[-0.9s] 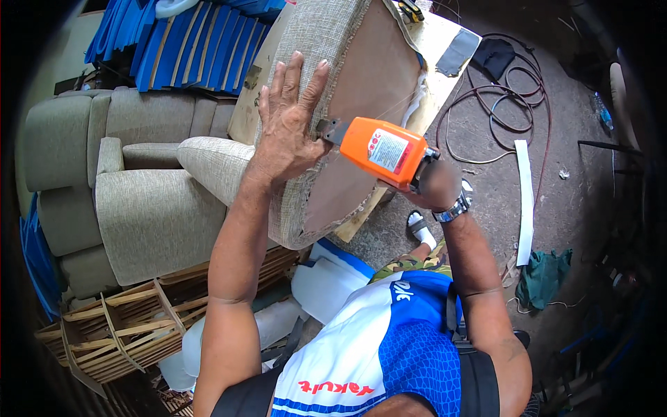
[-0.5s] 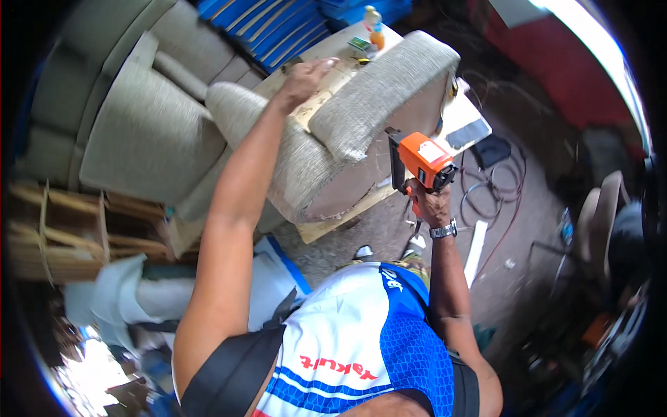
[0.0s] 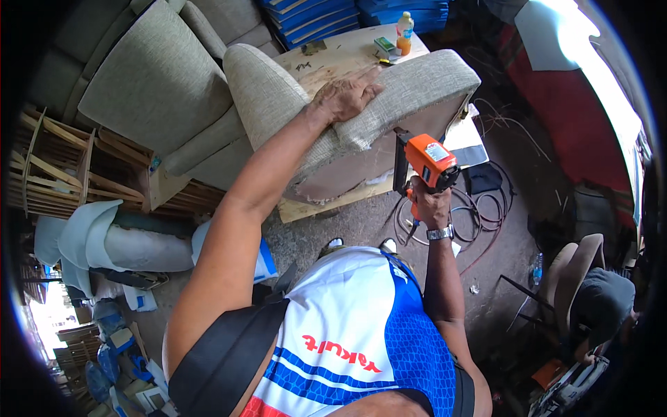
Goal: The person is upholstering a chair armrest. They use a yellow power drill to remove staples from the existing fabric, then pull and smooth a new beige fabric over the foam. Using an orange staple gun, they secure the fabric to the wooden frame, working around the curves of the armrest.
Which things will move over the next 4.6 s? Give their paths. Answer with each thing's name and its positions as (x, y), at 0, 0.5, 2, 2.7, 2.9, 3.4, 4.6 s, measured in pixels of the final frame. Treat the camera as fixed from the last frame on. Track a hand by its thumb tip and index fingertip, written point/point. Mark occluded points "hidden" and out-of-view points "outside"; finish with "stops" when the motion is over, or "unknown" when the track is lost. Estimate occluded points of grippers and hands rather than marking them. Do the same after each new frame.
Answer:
orange pneumatic staple gun: (427, 163) (426, 161) (375, 181) (401, 173) (404, 183) (389, 181) (394, 210)
left hand: (379, 88)/(379, 69) (368, 129)/(369, 94) (365, 72)/(371, 60) (370, 118)/(373, 87) (357, 141)/(370, 111) (346, 151)/(371, 116) (298, 46)/(310, 22)
right hand: (412, 181)/(414, 180) (408, 179)/(411, 180) (361, 203)/(376, 191) (383, 191)/(390, 185) (385, 201)/(395, 188) (374, 202)/(386, 192) (391, 229)/(403, 218)

